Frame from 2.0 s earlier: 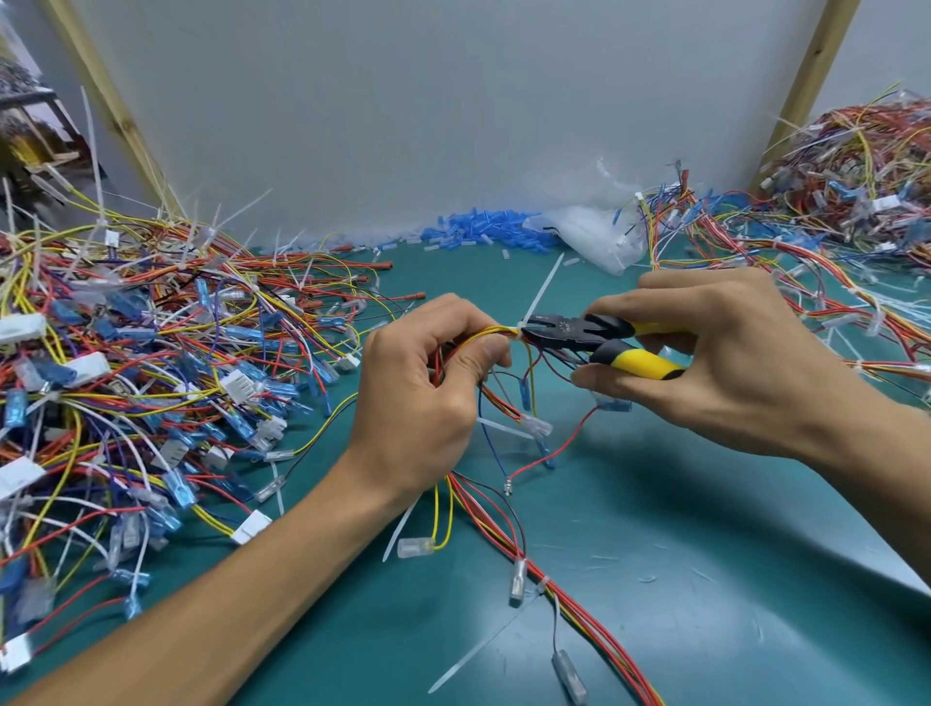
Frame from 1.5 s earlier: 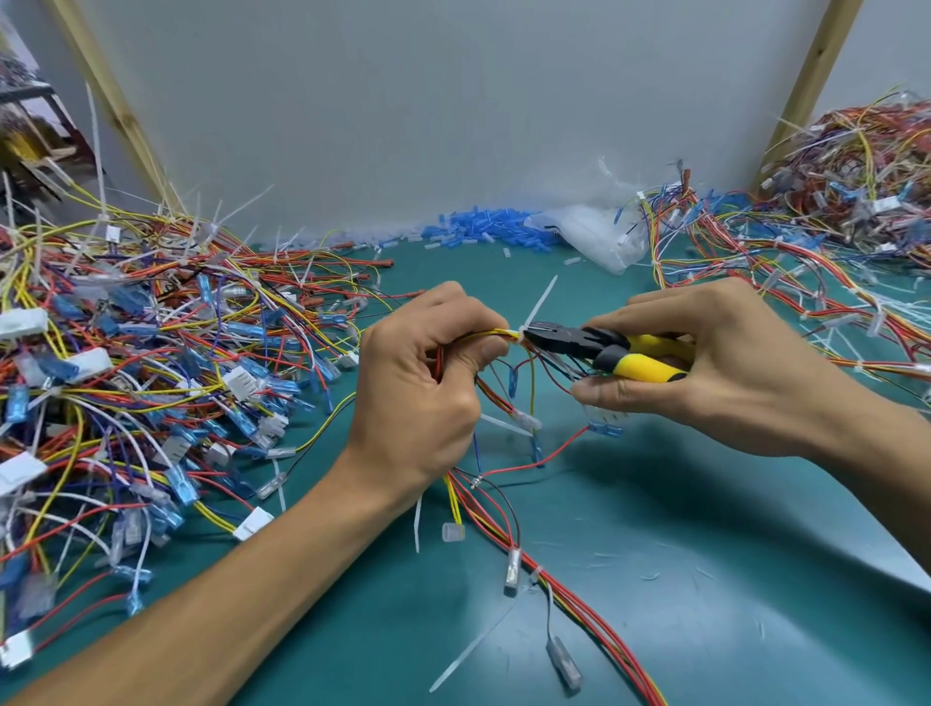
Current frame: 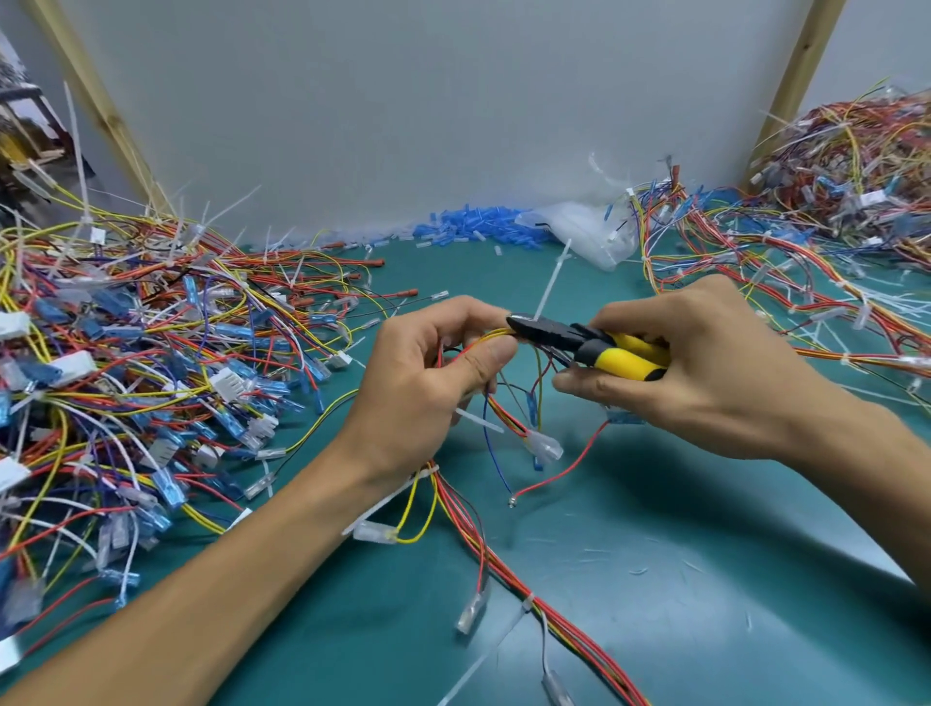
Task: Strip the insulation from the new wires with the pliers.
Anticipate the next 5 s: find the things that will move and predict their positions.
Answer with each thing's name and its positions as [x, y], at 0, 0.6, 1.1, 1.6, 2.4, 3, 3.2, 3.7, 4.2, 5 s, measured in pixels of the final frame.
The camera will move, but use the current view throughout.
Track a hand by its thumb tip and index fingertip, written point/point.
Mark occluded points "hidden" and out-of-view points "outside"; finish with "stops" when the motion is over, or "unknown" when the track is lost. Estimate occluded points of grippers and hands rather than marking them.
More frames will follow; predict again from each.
yellow and black cutting pliers: [594, 346] [587, 346] [606, 321] [608, 331] [599, 358] [593, 359] [592, 359] [592, 363] [578, 350] [583, 358]
multicolored wire harness with zip ties: [436, 469] [424, 467] [425, 464] [426, 468] [433, 483] [432, 489] [432, 485] [432, 488] [427, 477] [427, 475]
left hand: [510, 341]/[522, 341] [507, 332]/[514, 368] [505, 326]/[509, 359] [503, 329]/[509, 359] [517, 349]/[528, 376] [518, 356]/[527, 382] [515, 354]/[527, 379] [512, 355]/[521, 381] [500, 340]/[513, 362] [490, 329]/[513, 369]
right hand: [560, 374]/[611, 379] [559, 378]/[615, 394] [561, 354]/[608, 350] [572, 363]/[613, 359] [572, 383]/[618, 388] [563, 395]/[603, 380] [561, 401]/[608, 380] [563, 397]/[604, 384] [552, 388]/[538, 322] [550, 386]/[617, 387]

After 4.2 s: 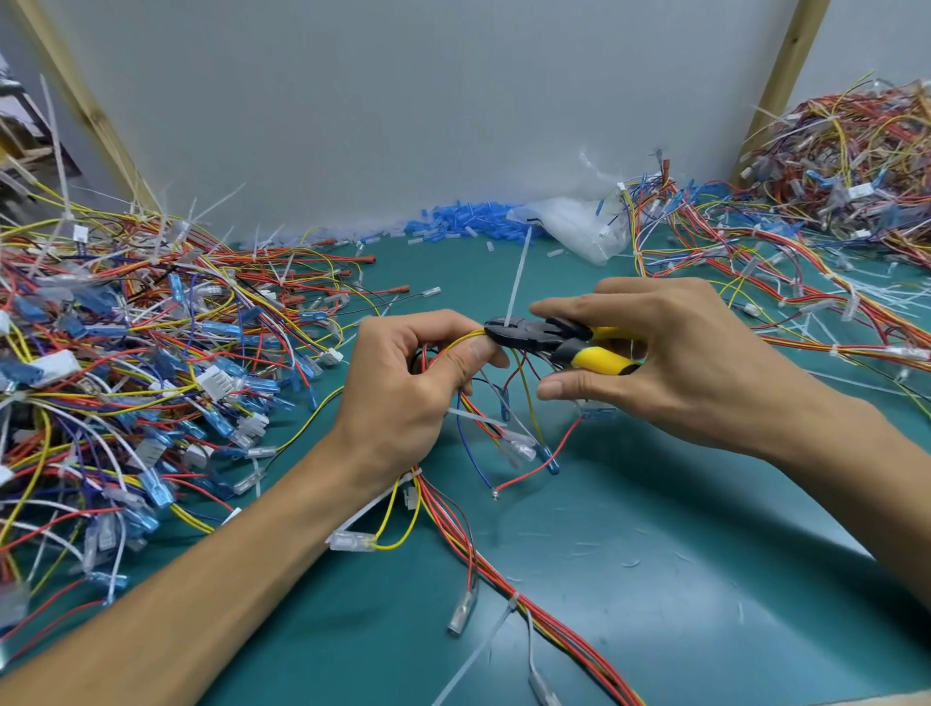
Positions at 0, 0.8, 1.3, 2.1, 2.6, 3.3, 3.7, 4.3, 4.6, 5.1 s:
yellow and black cutting pliers: [570, 344] [575, 352] [569, 332] [574, 349] [576, 358] [583, 338] [638, 267] [628, 273] [585, 322] [616, 286]
multicolored wire harness with zip ties: [419, 473] [419, 471] [426, 474] [431, 480] [430, 480] [427, 474] [414, 452] [415, 446] [442, 465] [481, 441]
left hand: [492, 335]/[504, 357] [482, 324]/[505, 364] [473, 313]/[488, 365] [477, 315]/[478, 375] [481, 318]/[480, 378] [475, 313]/[473, 371] [440, 300]/[445, 350] [444, 295]/[463, 339] [495, 323]/[528, 370] [475, 337]/[476, 295]
right hand: [544, 381]/[530, 316] [542, 380]/[609, 380] [542, 390]/[548, 321] [539, 384]/[598, 378] [543, 395]/[610, 392] [540, 371]/[611, 380] [589, 280]/[654, 320] [583, 287]/[622, 313] [548, 352]/[587, 344] [572, 313]/[622, 322]

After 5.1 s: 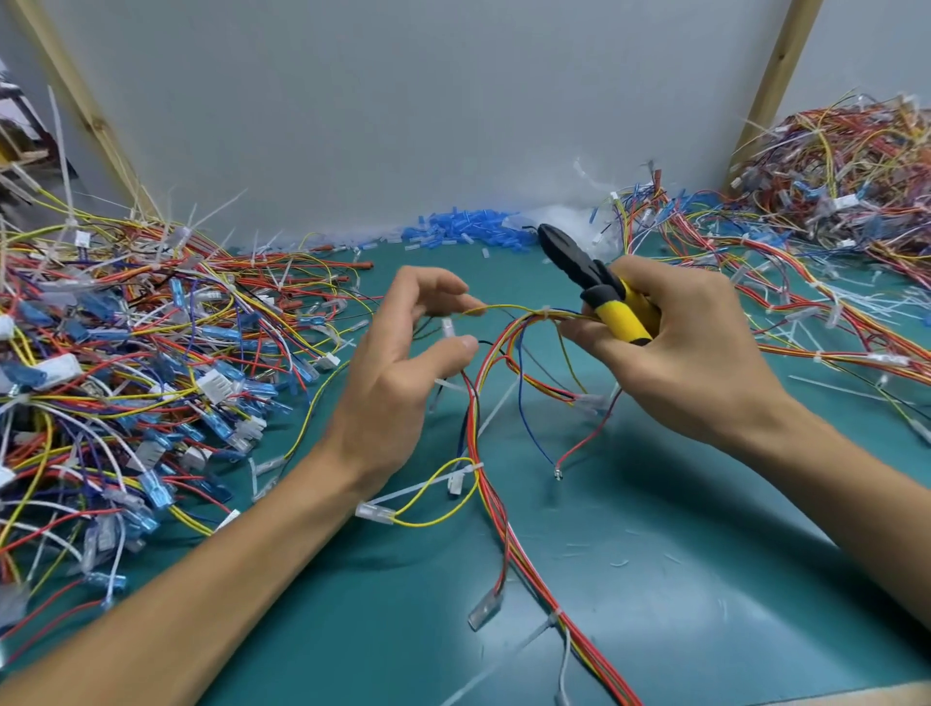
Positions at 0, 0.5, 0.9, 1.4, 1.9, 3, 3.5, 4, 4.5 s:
yellow and black cutting pliers: [605, 294] [633, 263] [627, 272] [627, 275] [611, 287] [583, 339] [580, 349] [588, 341] [585, 326]
multicolored wire harness with zip ties: [474, 444] [498, 411] [484, 409] [476, 386] [470, 389] [483, 388] [489, 404] [423, 439] [425, 451]
left hand: [469, 343]/[470, 302] [473, 386]/[487, 353] [509, 358]/[497, 357] [457, 346]/[482, 327] [467, 339]/[474, 321] [456, 319]/[438, 278] [488, 343]/[509, 329] [457, 315]/[472, 337] [466, 328]/[484, 348]
right hand: [563, 320]/[611, 329] [585, 290]/[629, 310] [584, 296]/[633, 320] [585, 297]/[623, 319] [576, 308]/[614, 291] [572, 362]/[600, 362] [558, 392]/[595, 416] [572, 379]/[611, 369] [565, 350]/[595, 325]

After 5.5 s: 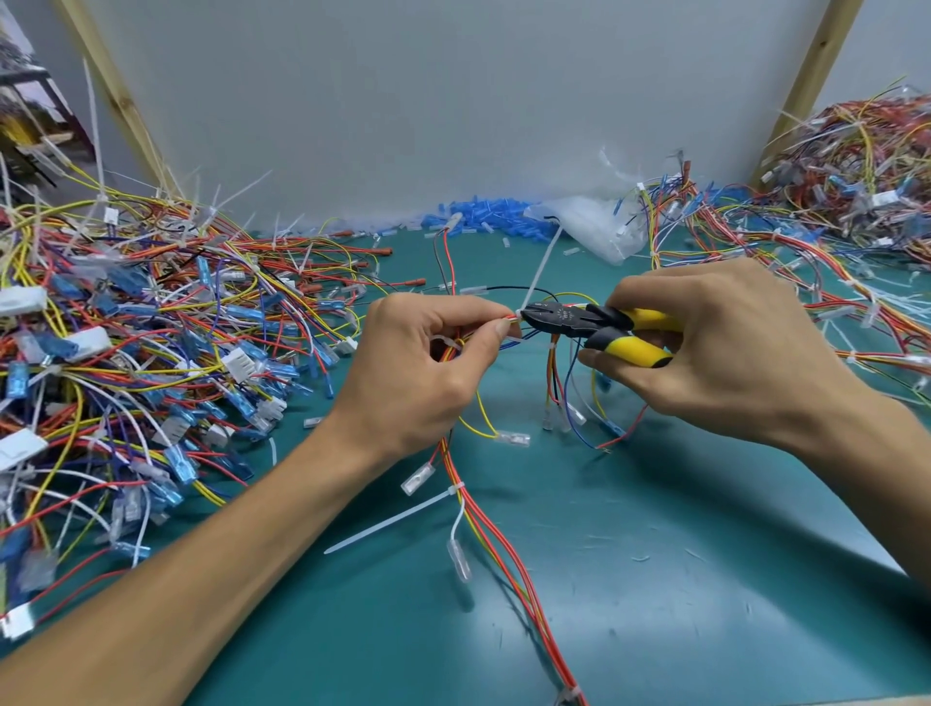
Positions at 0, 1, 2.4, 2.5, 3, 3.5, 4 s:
yellow and black cutting pliers: [607, 329] [600, 339] [603, 363] [605, 363] [608, 359] [608, 355] [610, 351]
multicolored wire harness with zip ties: [445, 441] [449, 456] [432, 462] [432, 462] [439, 454] [436, 446] [436, 462]
left hand: [495, 321]/[515, 334] [509, 343]/[515, 358] [533, 375]/[521, 390] [538, 376]/[523, 392] [534, 361]/[526, 378] [519, 337]/[520, 370] [516, 354]/[511, 388]
right hand: [586, 353]/[622, 343] [581, 367]/[603, 340] [617, 381]/[616, 377] [620, 381]/[617, 377] [640, 389]/[643, 382] [619, 380]/[650, 378] [624, 370]/[625, 351]

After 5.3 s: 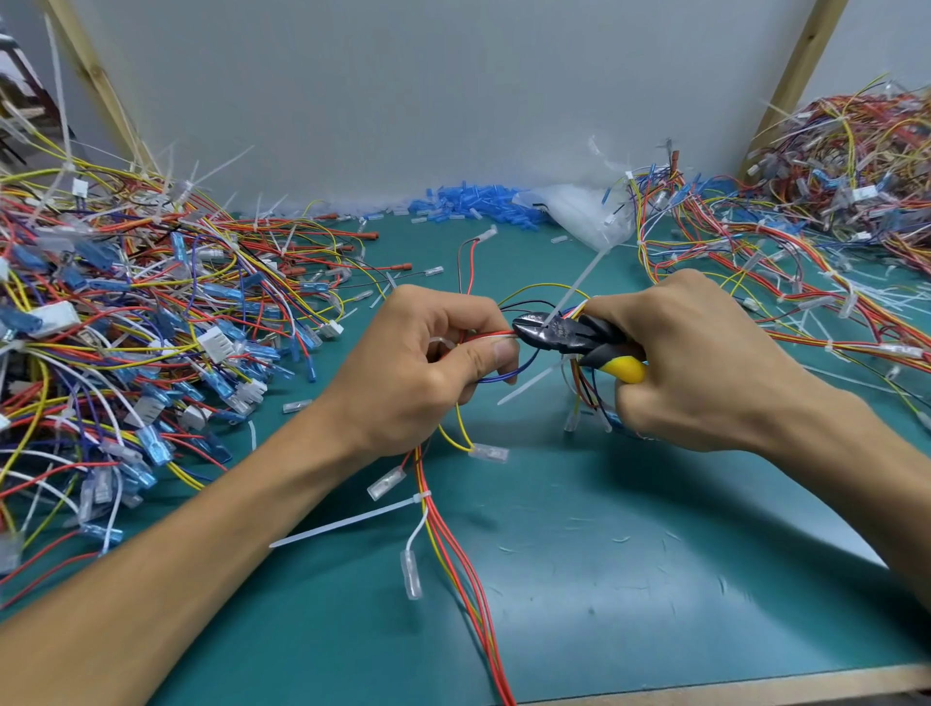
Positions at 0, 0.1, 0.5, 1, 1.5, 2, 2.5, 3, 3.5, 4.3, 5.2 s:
yellow and black cutting pliers: [601, 344] [602, 343] [601, 343] [594, 329] [598, 338] [598, 348] [598, 342] [691, 249] [705, 239] [594, 324] [606, 352]
multicolored wire harness with zip ties: [419, 451] [420, 450] [420, 451] [418, 442] [416, 439] [416, 441] [415, 434] [401, 402] [401, 400] [407, 398] [447, 410]
left hand: [508, 347]/[507, 377] [509, 349]/[506, 378] [510, 346]/[506, 376] [506, 328]/[502, 363] [505, 332]/[501, 364] [504, 334]/[502, 364] [497, 325]/[495, 358] [471, 292]/[474, 325] [467, 293]/[469, 328] [475, 294]/[481, 327] [532, 341]/[534, 279]
right hand: [613, 366]/[604, 383] [614, 367]/[594, 383] [638, 365]/[633, 361] [621, 360]/[620, 342] [625, 354]/[628, 347] [626, 369]/[635, 364] [633, 370]/[642, 358] [668, 337]/[701, 287] [690, 315]/[684, 276] [604, 353]/[609, 319] [638, 434]/[616, 419]

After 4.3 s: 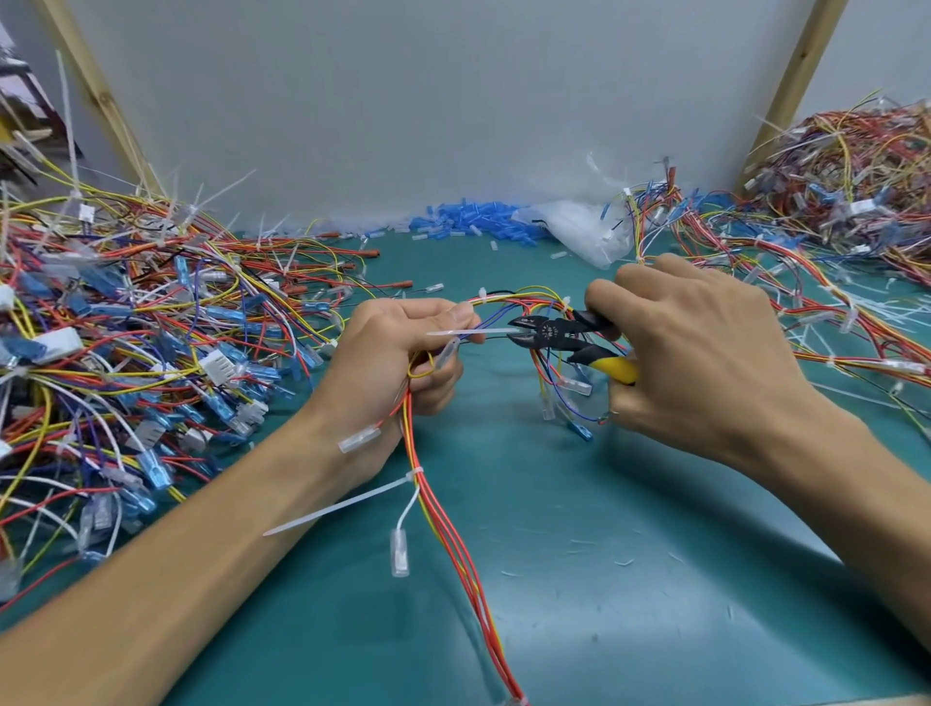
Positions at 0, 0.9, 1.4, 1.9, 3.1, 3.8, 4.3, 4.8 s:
yellow and black cutting pliers: [594, 342] [605, 373] [607, 363] [604, 360] [595, 364] [595, 369] [579, 363] [584, 353]
multicolored wire harness with zip ties: [407, 419] [447, 431] [427, 451] [446, 447] [455, 459] [451, 456] [452, 441] [450, 430]
left hand: [474, 314]/[481, 347] [531, 362]/[532, 299] [532, 341]/[493, 332] [520, 339]/[539, 330] [494, 337]/[483, 347] [508, 341]/[493, 349] [522, 349]/[505, 332] [511, 332]/[506, 317]
right hand: [605, 371]/[609, 337] [639, 455]/[616, 440] [627, 419]/[612, 403] [620, 413]/[611, 401] [605, 395]/[612, 387] [606, 393]/[639, 390] [595, 395]/[609, 385] [603, 407]/[597, 389]

